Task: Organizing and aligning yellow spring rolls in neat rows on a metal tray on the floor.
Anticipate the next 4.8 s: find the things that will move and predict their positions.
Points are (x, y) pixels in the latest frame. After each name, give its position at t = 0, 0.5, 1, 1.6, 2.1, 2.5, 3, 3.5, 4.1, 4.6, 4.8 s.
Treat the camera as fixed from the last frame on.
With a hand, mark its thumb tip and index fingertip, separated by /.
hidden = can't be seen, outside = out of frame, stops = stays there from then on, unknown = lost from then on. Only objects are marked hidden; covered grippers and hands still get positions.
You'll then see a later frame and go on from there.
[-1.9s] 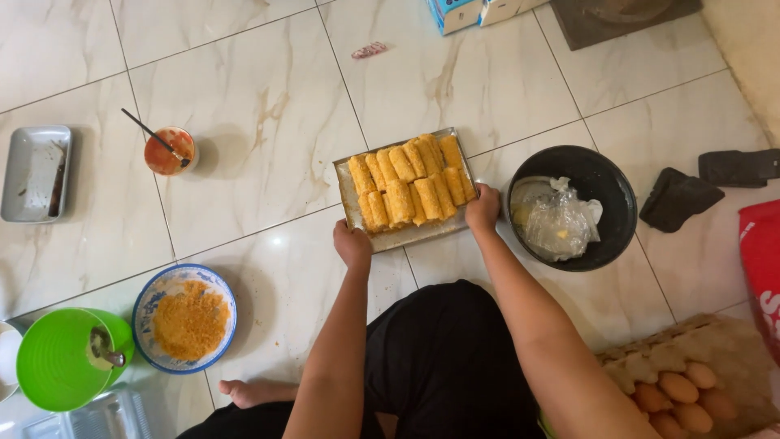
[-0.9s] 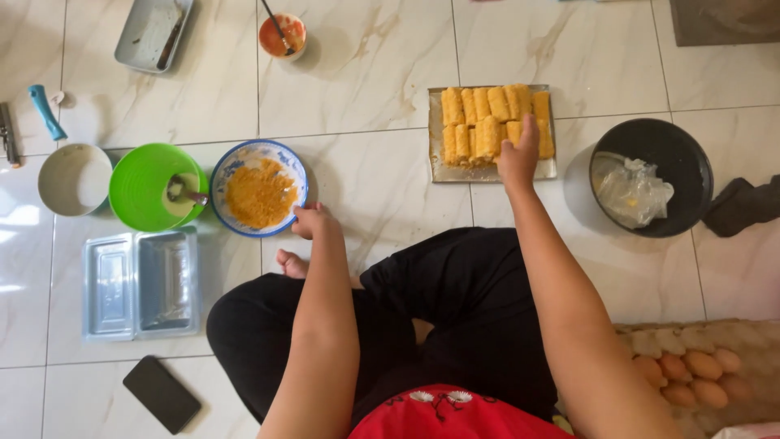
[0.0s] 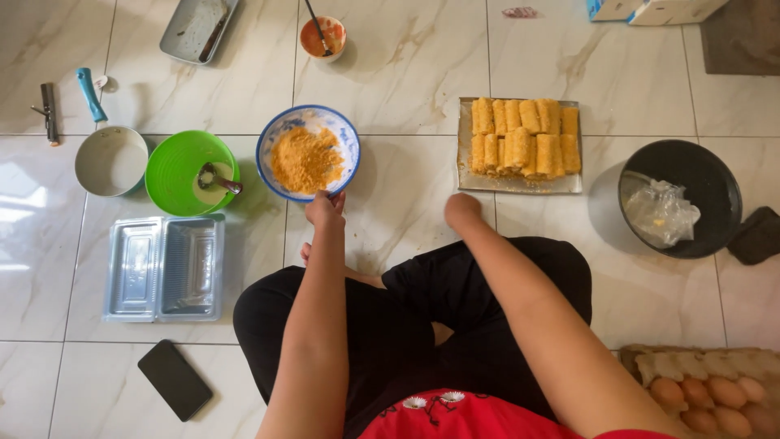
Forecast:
blue and white bowl of breadcrumbs: (307, 152) (308, 121) (292, 125) (297, 132) stops
left hand: (325, 193)/(320, 198) (311, 172)/(309, 172) (301, 174)/(299, 178) (373, 182)/(355, 165) (482, 232)/(479, 229) (438, 205)/(449, 193) (397, 275)/(416, 229) (444, 257)/(459, 221) (476, 238)/(466, 202) (402, 193)/(382, 172) (370, 189)/(357, 172)
right hand: (455, 215)/(456, 214) (424, 131)/(439, 100) (367, 165)/(365, 130) (411, 178)/(410, 148) (451, 159)/(453, 134) (457, 159)/(460, 138) (442, 165)/(442, 144) (434, 169)/(434, 148) (435, 169)/(435, 148) (412, 213)/(428, 164) (396, 254)/(391, 194)

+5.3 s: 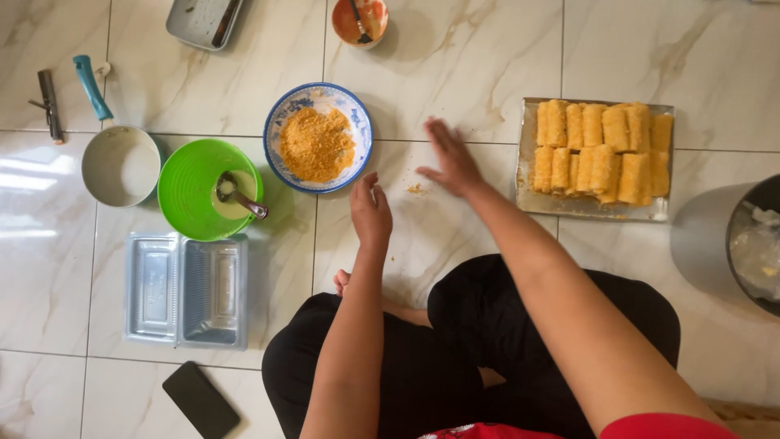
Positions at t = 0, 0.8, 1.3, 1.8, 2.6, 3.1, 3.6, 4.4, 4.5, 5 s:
blue and white bowl of breadcrumbs: (318, 138) (315, 139) (300, 104) stops
left hand: (376, 189)/(376, 176) (332, 185)/(316, 192) (306, 167)/(290, 161) (310, 183)/(301, 175) (354, 182)/(349, 173) (400, 199)/(372, 177) (396, 204)/(373, 183) (320, 201)/(310, 194) (306, 201)/(300, 191) (276, 201)/(264, 182)
right hand: (415, 169)/(425, 123) (409, 230)/(403, 201) (412, 215)/(415, 175) (394, 284)/(371, 275) (391, 239)/(386, 180) (462, 177)/(491, 148) (459, 158)/(480, 131) (413, 233)/(409, 230) (418, 232)/(418, 234) (412, 221)/(413, 226)

